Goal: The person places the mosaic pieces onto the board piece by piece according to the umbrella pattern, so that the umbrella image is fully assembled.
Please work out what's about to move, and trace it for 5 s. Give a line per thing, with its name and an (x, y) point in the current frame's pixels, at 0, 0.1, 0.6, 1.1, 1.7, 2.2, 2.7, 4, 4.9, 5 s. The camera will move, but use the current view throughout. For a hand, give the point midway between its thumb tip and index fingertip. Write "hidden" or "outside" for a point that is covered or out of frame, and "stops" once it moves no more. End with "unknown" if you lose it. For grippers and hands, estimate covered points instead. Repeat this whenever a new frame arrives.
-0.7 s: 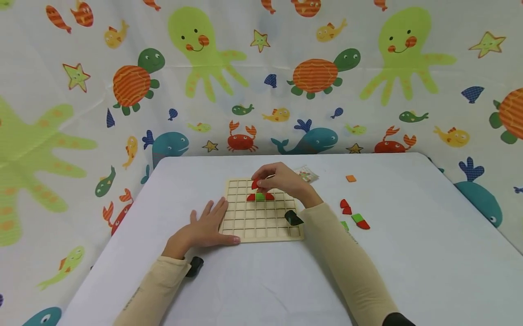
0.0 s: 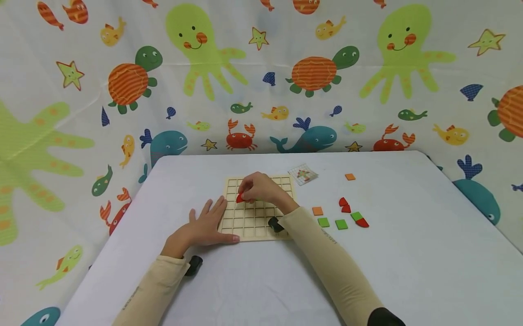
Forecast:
right hand: (236, 197) (236, 199) (236, 201) (234, 200) (231, 200) (232, 196) (251, 177) (342, 185) (353, 213) (353, 210)

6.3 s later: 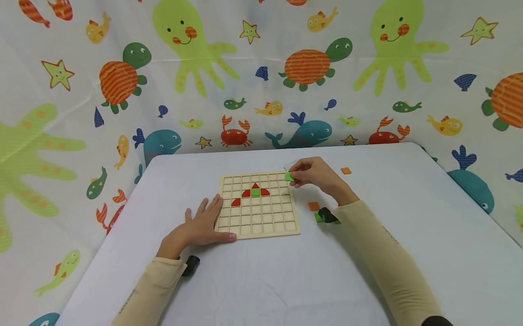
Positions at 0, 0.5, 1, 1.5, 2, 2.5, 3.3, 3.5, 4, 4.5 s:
green square tile: (289, 177) (264, 174) (246, 188) (245, 200) stops
right hand: (285, 173) (261, 171) (242, 185) (240, 198) (241, 197) (242, 194) (243, 191) (243, 184) (284, 159) (329, 147)

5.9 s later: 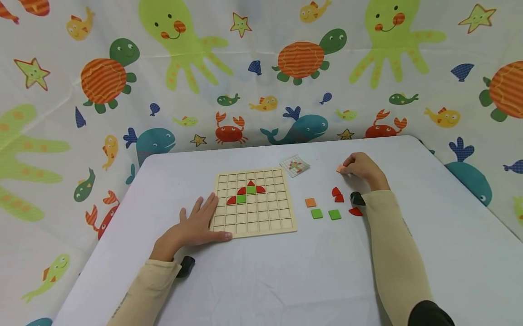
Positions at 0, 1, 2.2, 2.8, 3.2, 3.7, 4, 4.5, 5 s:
orange square tile: (340, 168) (311, 156) (254, 192) (250, 197) stops
right hand: (340, 169) (307, 151) (249, 190) (248, 193) (248, 192) (251, 188) (259, 178) (293, 183) (309, 211)

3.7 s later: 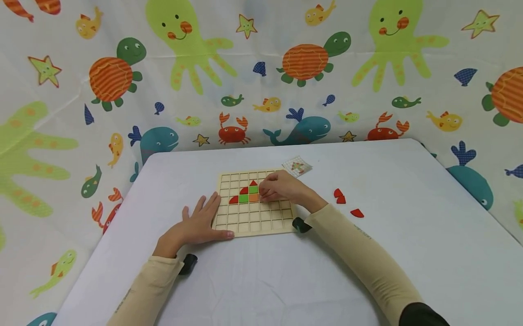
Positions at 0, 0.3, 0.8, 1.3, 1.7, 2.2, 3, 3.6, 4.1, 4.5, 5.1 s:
green square tile: (338, 215) (338, 215) (338, 215) (338, 215) (338, 214) (337, 213) (323, 194) (293, 184) (274, 182) (267, 191) (267, 199)
right hand: (255, 188) (262, 178) (296, 183) (312, 212) (315, 216) (329, 218) (318, 191) (288, 180) (269, 179) (262, 187) (262, 196)

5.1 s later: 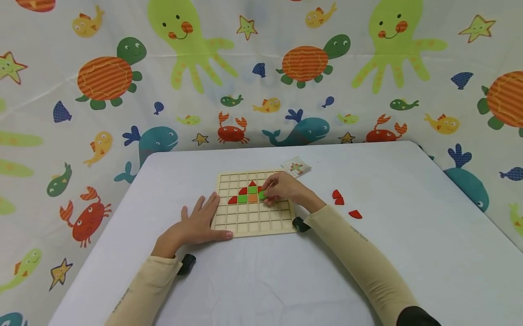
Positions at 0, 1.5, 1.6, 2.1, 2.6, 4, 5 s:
red quarter-circle tile: hidden hidden hidden hidden (338, 195) (319, 177) (304, 171)
right hand: (258, 193) (277, 177) (282, 176) (323, 170) (333, 192) (318, 178) (302, 167)

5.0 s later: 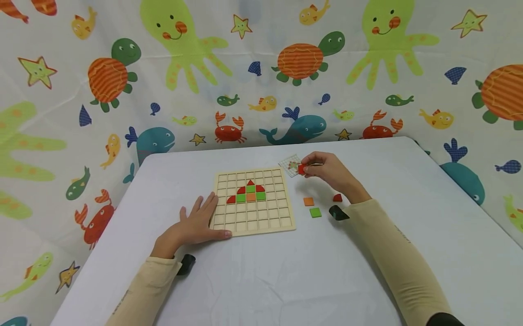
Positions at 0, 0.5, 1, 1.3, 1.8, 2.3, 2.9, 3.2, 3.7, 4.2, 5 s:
red quarter-circle tile: (302, 169) (286, 159) (275, 167) (272, 178) (272, 189) (271, 195) stops
right hand: (299, 165) (283, 155) (270, 165) (266, 176) (266, 188) (266, 193) (264, 192) (267, 190) (278, 183) (304, 201) (309, 216)

